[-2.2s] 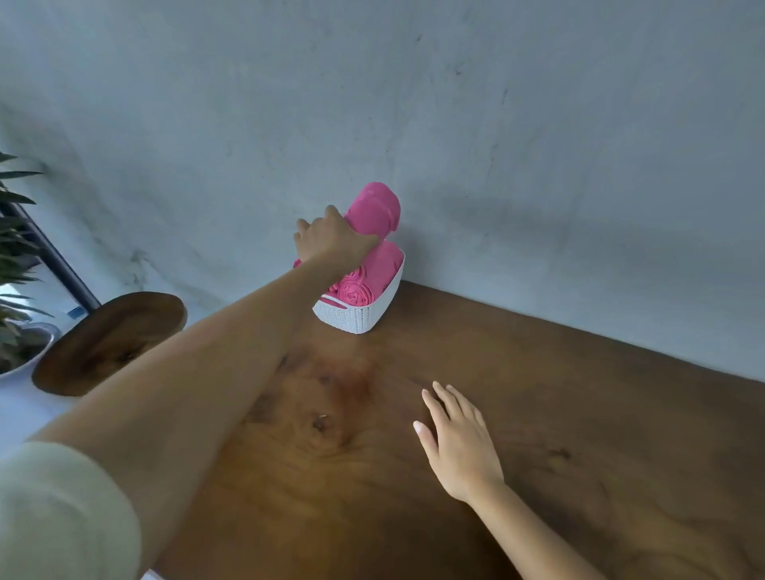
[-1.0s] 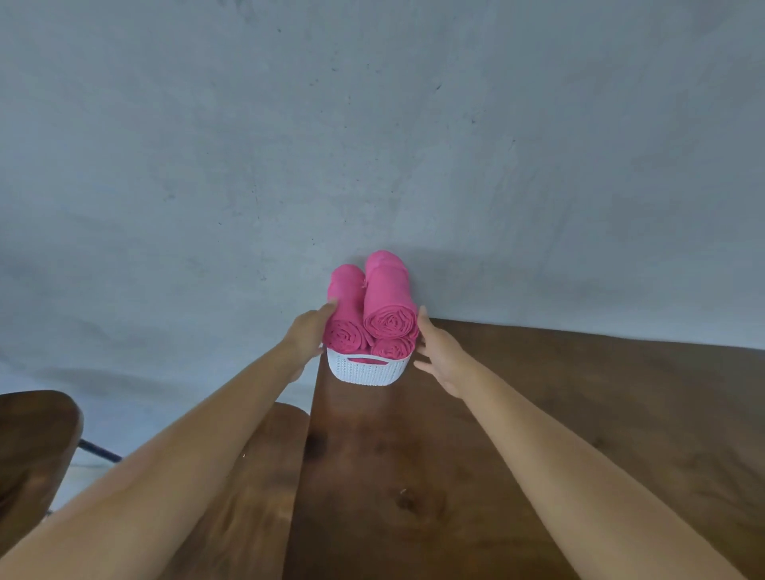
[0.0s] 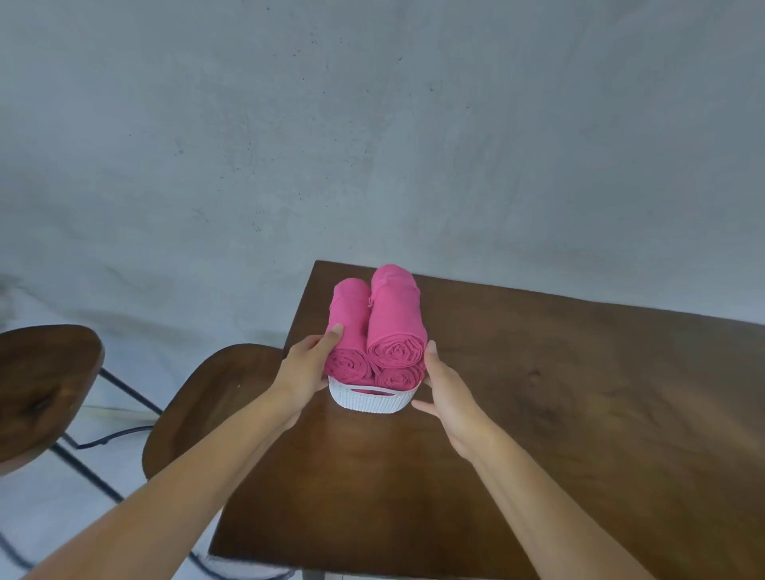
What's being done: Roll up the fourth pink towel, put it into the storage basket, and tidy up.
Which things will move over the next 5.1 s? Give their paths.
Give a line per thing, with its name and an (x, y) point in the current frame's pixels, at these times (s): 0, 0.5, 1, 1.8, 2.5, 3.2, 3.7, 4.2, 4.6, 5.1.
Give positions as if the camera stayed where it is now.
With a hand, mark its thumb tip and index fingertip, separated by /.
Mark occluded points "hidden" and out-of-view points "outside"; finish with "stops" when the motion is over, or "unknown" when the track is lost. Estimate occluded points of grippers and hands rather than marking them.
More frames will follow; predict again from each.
white plastic basket: (375, 373) (405, 475) (408, 492) (413, 465) stops
rolled pink towel: (396, 317) (446, 427) (462, 465) (529, 443) (530, 469) (549, 486) stops
rolled pink towel: (349, 329) (380, 433) (382, 450) (389, 454) (333, 404) (310, 459) (307, 453) (309, 459) (315, 459) (309, 468)
rolled pink towel: (398, 377) (480, 564) outside outside outside (397, 524) (361, 500) (370, 516) outside outside
left hand: (340, 324)/(348, 339) (365, 434)/(365, 432) (370, 459)/(369, 457) (409, 438)/(375, 387) (351, 427)/(320, 348) (344, 476)/(338, 405) (352, 495)/(352, 412) (355, 491)/(351, 412) (351, 440)/(336, 406) (421, 473)/(378, 431)
right hand: (427, 340)/(405, 344) (490, 479)/(457, 454) (472, 482)/(483, 413) (523, 462)/(533, 428) (501, 509)/(507, 481) (431, 469)/(479, 451) (400, 485)/(466, 443) (431, 474)/(476, 426) (489, 496)/(527, 440) (524, 505)/(570, 452)

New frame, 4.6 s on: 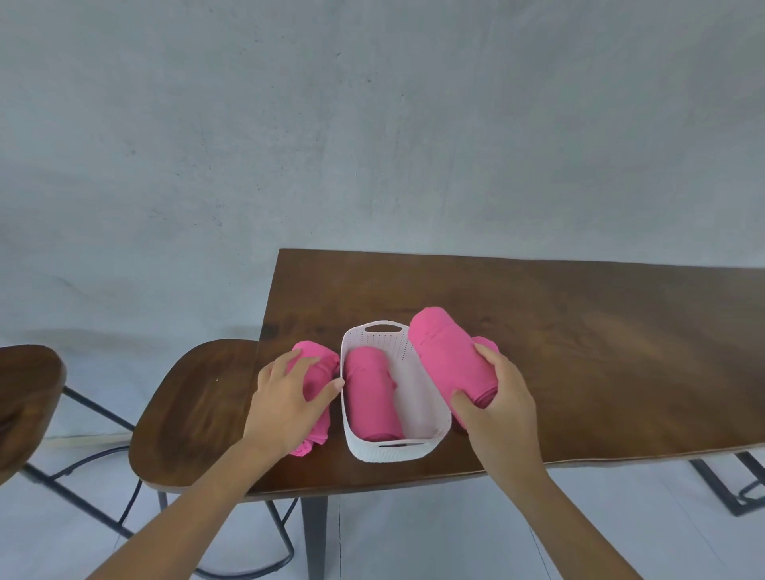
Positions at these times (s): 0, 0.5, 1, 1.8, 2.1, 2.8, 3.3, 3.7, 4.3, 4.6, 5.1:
rolled pink towel: (488, 352) (488, 352) (488, 352) (488, 352) (488, 352) (488, 352) (488, 352) (488, 352) (488, 352) (488, 352) (482, 383)
rolled pink towel: (453, 358) (509, 366) (535, 375) (499, 366) (451, 361) (425, 374) (424, 385) (417, 386) stops
rolled pink towel: (372, 393) (378, 385) (391, 383) (385, 372) (377, 369) (373, 374) (372, 382) stops
left hand: (339, 376)/(321, 356) (400, 395)/(360, 372) (425, 410)/(391, 356) (399, 377)/(370, 332) (390, 367)/(356, 330) (386, 363)/(372, 345) (387, 376)/(368, 354) (376, 401)/(377, 360) (379, 415)/(370, 366) (371, 391)/(370, 343) (329, 380)/(298, 367)
right hand: (453, 391)/(476, 344) (479, 391)/(507, 347) (501, 398)/(526, 356) (480, 377)/(505, 337) (436, 367)/(462, 335) (408, 374)/(419, 350) (428, 365)/(438, 377) (422, 407)/(419, 358) (406, 418)/(402, 357) (422, 388)/(426, 350) (461, 391)/(491, 353)

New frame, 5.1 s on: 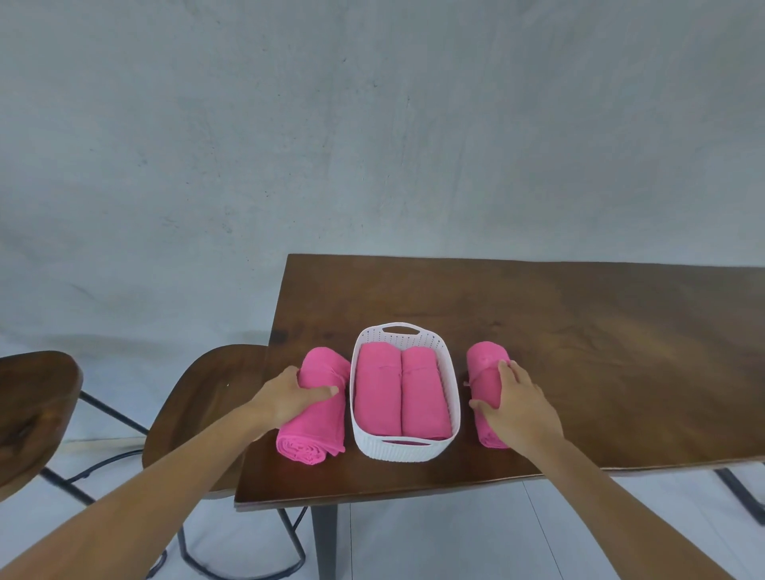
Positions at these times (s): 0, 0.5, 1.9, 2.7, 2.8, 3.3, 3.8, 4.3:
white plastic basket: (404, 395) (404, 395) (406, 422) (373, 371) (364, 356) (329, 299) (320, 271) (317, 267)
rolled pink towel: (493, 391) (494, 391) (436, 367) (394, 321) (384, 308) (342, 254) (330, 232) (329, 229)
rolled pink towel: (316, 404) (307, 395) (390, 370) (353, 327) (345, 313) (312, 262) (302, 235) (300, 231)
rolled pink towel: (424, 392) (424, 392) (424, 433) (389, 382) (380, 366) (344, 307) (335, 277) hidden
rolled pink towel: (378, 389) (378, 389) hidden (350, 380) (343, 364) (310, 302) hidden hidden
left hand: (338, 387)/(306, 374) (335, 385)/(307, 372) (411, 337)/(363, 312) (363, 291)/(336, 272) (354, 280)/(328, 261) (322, 237)/(291, 238) (313, 215)/(290, 223) (316, 223)/(286, 217)
right hand: (471, 397)/(502, 359) (477, 406)/(511, 362) (415, 356)/(451, 328) (377, 312)/(405, 280) (368, 299)/(394, 269) (334, 248)/(354, 227) (320, 225)/(340, 207) (329, 224)/(346, 216)

